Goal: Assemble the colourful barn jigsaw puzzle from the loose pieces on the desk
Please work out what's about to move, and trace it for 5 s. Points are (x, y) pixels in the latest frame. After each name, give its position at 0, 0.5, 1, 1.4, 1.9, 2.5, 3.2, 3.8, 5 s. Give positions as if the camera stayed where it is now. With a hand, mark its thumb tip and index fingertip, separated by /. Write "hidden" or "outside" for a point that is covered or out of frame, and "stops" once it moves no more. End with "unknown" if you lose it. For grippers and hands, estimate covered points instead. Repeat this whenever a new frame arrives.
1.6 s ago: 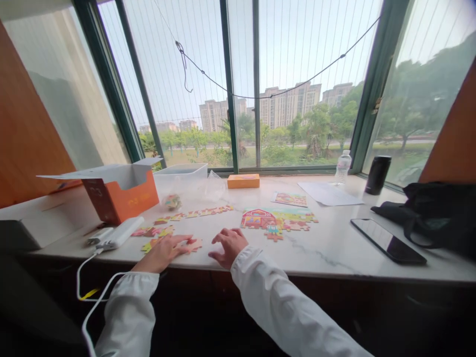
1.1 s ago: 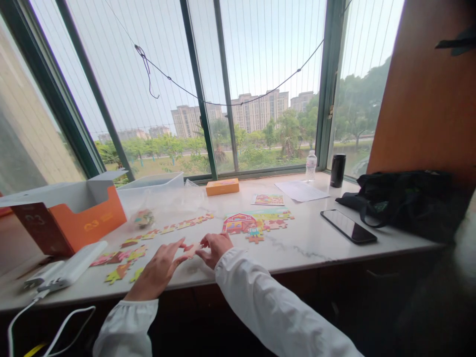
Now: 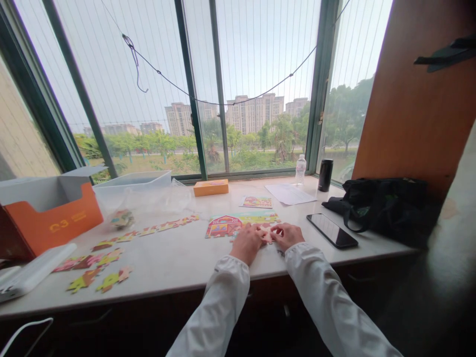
pink jigsaw piece: (268, 235) (269, 235) (268, 235) (268, 235) (267, 235) (271, 239) (279, 238) stops
left hand: (266, 242)/(268, 238) (262, 236)/(262, 229) (250, 238)/(257, 235) (248, 237)/(256, 235) (243, 236)/(251, 228) (134, 288)/(144, 271) (86, 288)/(94, 274) (105, 282)/(112, 278) (179, 228)/(177, 224)
right hand: (272, 233)/(271, 232) (276, 230)/(273, 230) (279, 231)/(274, 230) (277, 232)/(273, 231) (274, 233)/(272, 230) (275, 236)/(275, 233) (213, 256)/(212, 253) (181, 258)/(179, 256) (187, 226)/(185, 225)

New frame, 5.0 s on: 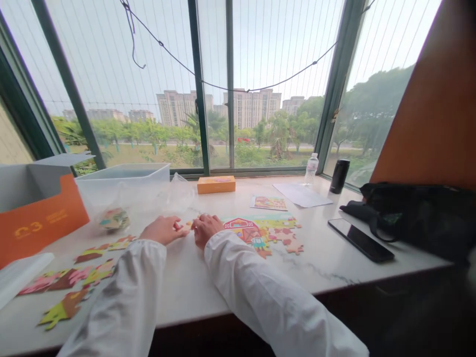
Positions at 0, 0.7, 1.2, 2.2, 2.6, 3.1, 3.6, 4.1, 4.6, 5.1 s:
yellow-green and brown jigsaw piece: (189, 226) (205, 213) (278, 241) (296, 243) (298, 245) (296, 245) (298, 247) stops
left hand: (186, 232)/(182, 226) (202, 222)/(201, 210) (281, 252)/(285, 241) (296, 243)/(298, 238) (298, 245)/(300, 242) stops
right hand: (196, 230)/(193, 229) (272, 219)/(269, 219) (301, 236)/(299, 237) (309, 234)/(308, 233) (310, 232)/(311, 233) (307, 235)/(311, 236) (305, 237)/(311, 235) (306, 239)/(306, 235) (304, 240)/(303, 235) (314, 228)/(311, 231)

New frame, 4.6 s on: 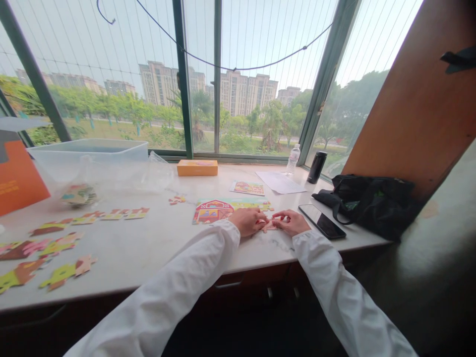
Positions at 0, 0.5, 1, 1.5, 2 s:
left hand: (266, 224)/(268, 224) (263, 224)/(269, 223) (265, 225)/(269, 224) (232, 228)/(227, 225) (146, 236)/(142, 263)
right hand: (272, 221)/(273, 217) (282, 211)/(280, 213) (283, 213)/(281, 215) stops

